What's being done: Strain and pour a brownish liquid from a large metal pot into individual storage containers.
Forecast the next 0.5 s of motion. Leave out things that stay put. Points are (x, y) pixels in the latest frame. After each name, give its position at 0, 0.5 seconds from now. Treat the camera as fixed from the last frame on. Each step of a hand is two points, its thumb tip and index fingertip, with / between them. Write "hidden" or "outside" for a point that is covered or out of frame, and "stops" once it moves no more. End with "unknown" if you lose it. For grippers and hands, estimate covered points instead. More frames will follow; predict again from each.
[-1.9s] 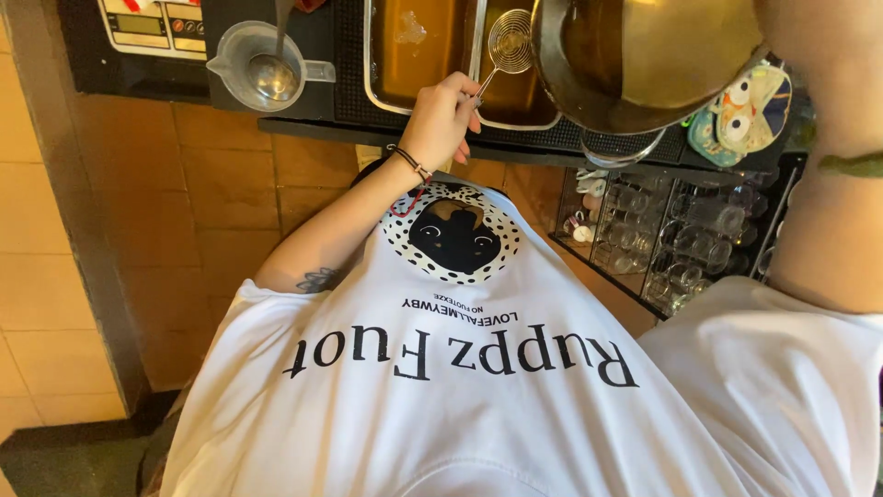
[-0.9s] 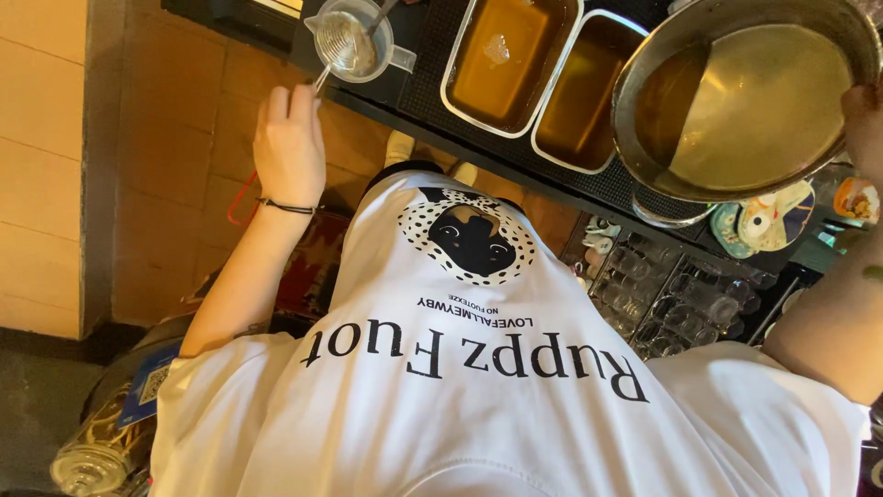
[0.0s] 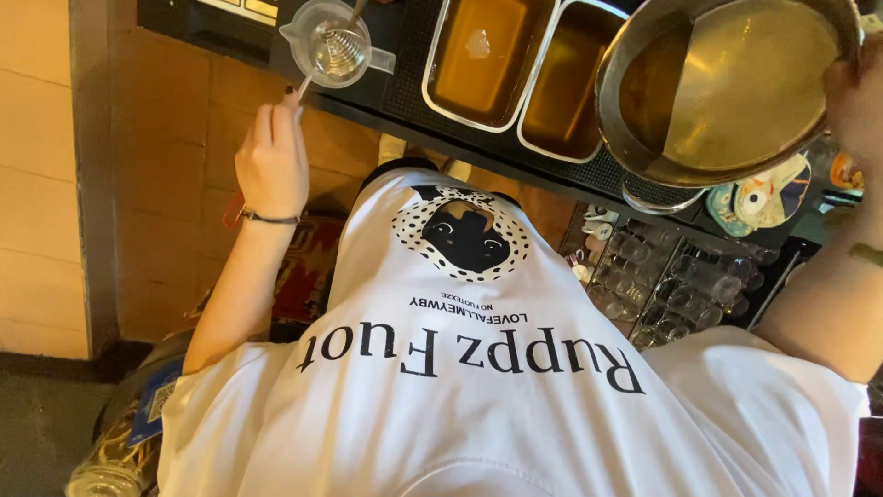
wire skimmer with red handle: (299, 95) (525, 110)
left hand: (296, 113)/(291, 98) (501, 131)/(525, 99)

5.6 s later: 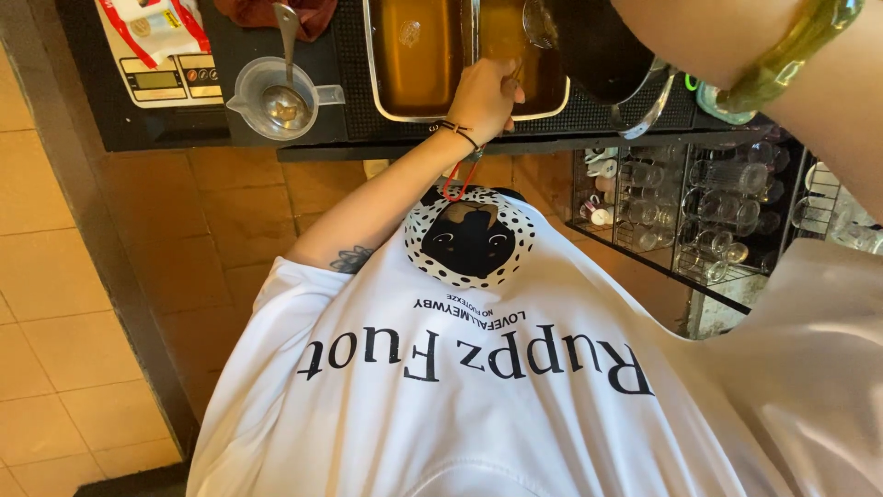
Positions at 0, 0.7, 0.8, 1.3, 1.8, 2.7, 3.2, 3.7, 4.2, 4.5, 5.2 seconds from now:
large metal pot: hidden hidden (663, 33) (668, 49) (639, 61) (634, 50) (657, 38) stops
wire skimmer with red handle: (502, 86) (469, 81) (456, 83) (436, 81) (568, 77) (633, 37) (629, 66) (679, 102) (688, 62) (537, 53) (514, 68)
left hand: (508, 82)/(521, 76) (460, 87)/(474, 60) (451, 83)/(464, 59) (435, 79)/(446, 58) (563, 80)/(580, 57) (612, 67)/(613, 56) (631, 74)/(643, 36) (619, 116)/(630, 94) (450, 130)/(458, 124) (426, 130)/(435, 127) (417, 129)/(426, 124)

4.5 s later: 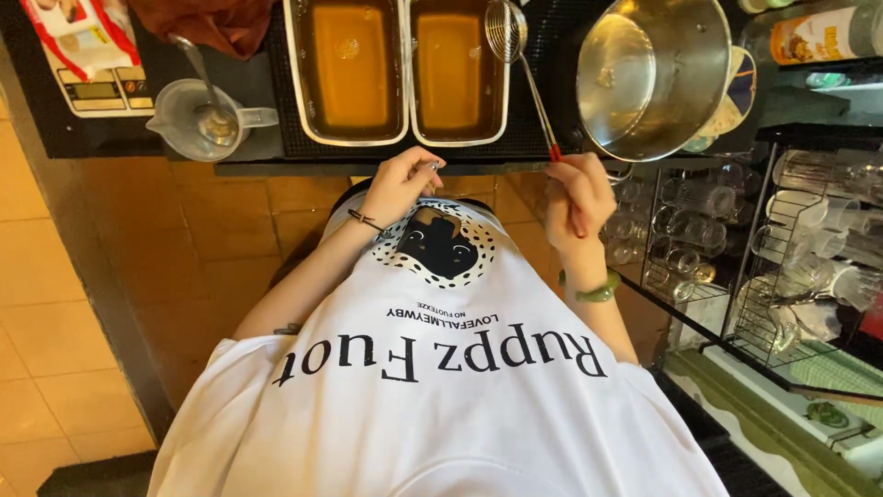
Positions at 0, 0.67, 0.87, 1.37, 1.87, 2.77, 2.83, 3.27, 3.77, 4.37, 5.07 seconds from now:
wire skimmer with red handle: (539, 110) (518, 120) (513, 119) (508, 105) (488, 107) (514, 117) (512, 124) (495, 155) (499, 160) (508, 100) (489, 109)
left hand: (432, 168)/(440, 164) (423, 167)/(431, 161) (422, 166)/(430, 160) (422, 166)/(430, 160) (418, 166)/(427, 159) (416, 165)/(424, 160) stops
right hand: (565, 177)/(557, 167) (530, 178)/(526, 161) (539, 172)/(531, 160) (541, 146)/(530, 142) (517, 149)/(507, 144) (558, 159)/(553, 151) (557, 166)/(552, 161) (531, 196)/(519, 188) (540, 203)/(529, 196) (533, 137)/(522, 131) (516, 147)/(503, 139)

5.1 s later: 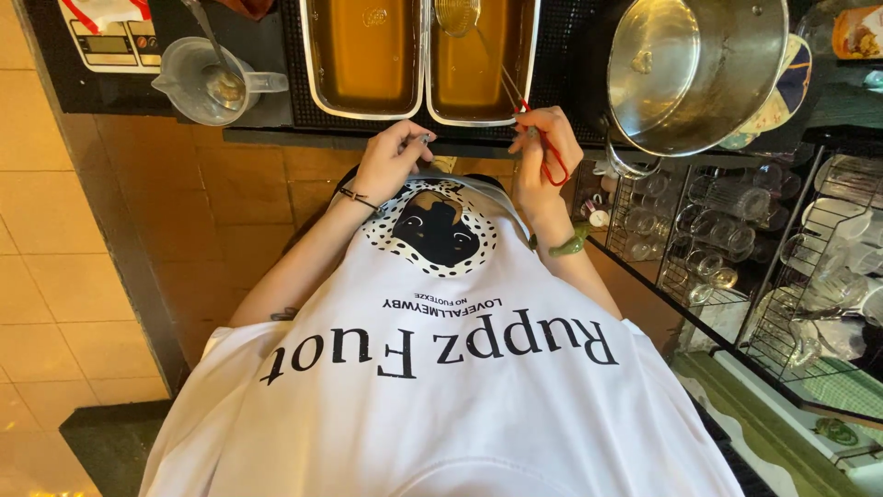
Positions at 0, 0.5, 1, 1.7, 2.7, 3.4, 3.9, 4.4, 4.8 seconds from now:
wire skimmer with red handle: (509, 86) (514, 98) (617, 114) (730, 136) (533, 141) (536, 125) (499, 113) (509, 120) (535, 126)
left hand: (422, 141)/(431, 137) (422, 139)/(430, 137) (424, 142)/(433, 139) (438, 131)/(446, 136) (439, 114)/(443, 135) stops
right hand: (534, 130)/(520, 121) (548, 143)/(538, 135) (656, 176)/(651, 162) (728, 193)/(721, 179) (552, 185)/(547, 180) (543, 175)/(547, 170) (505, 160)/(508, 150) (524, 167)/(524, 160) (539, 178)/(541, 169)

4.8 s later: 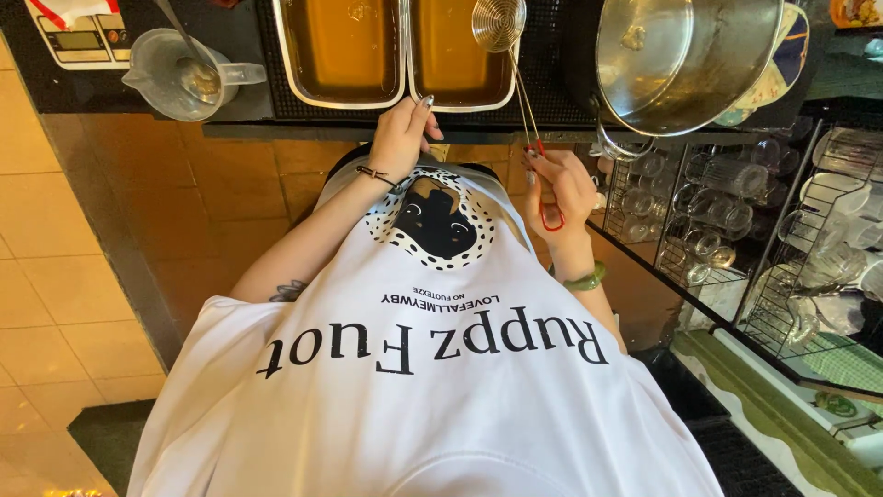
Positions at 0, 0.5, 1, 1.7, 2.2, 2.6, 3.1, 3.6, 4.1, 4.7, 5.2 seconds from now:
wire skimmer with red handle: (527, 113) (497, 117) (497, 119) (693, 121) (675, 112) (660, 125) (499, 75) (493, 94) (491, 122) (500, 143) (651, 123)
right hand: (533, 167)/(534, 158) (515, 171)/(515, 161) (520, 169)/(518, 161) (679, 179)/(679, 168) (664, 155)/(668, 134) (661, 170)/(654, 158) (517, 115)/(507, 107) (513, 132)/(504, 124) (524, 170)/(518, 161) (538, 188)/(527, 178) (691, 188)/(681, 176)

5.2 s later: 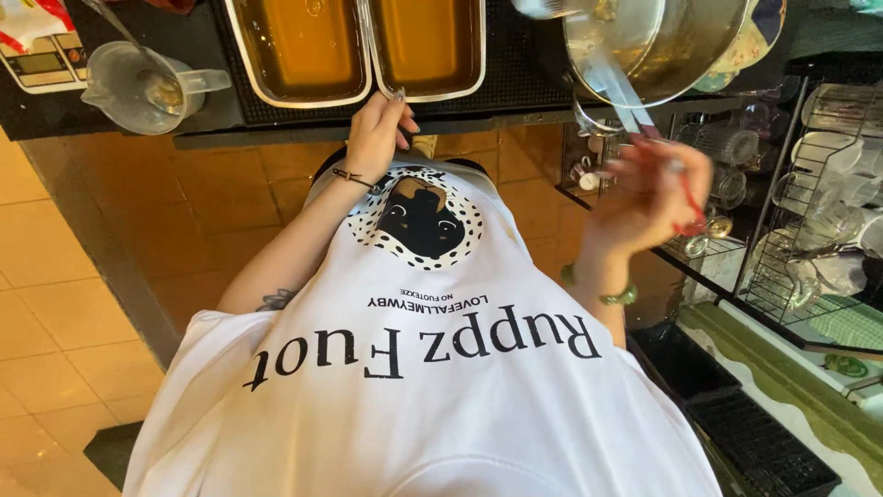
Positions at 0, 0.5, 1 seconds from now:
wire skimmer with red handle: (624, 99) (655, 93) (646, 68)
right hand: (668, 164)/(659, 152) (651, 140)/(648, 137) (683, 100)/(686, 105)

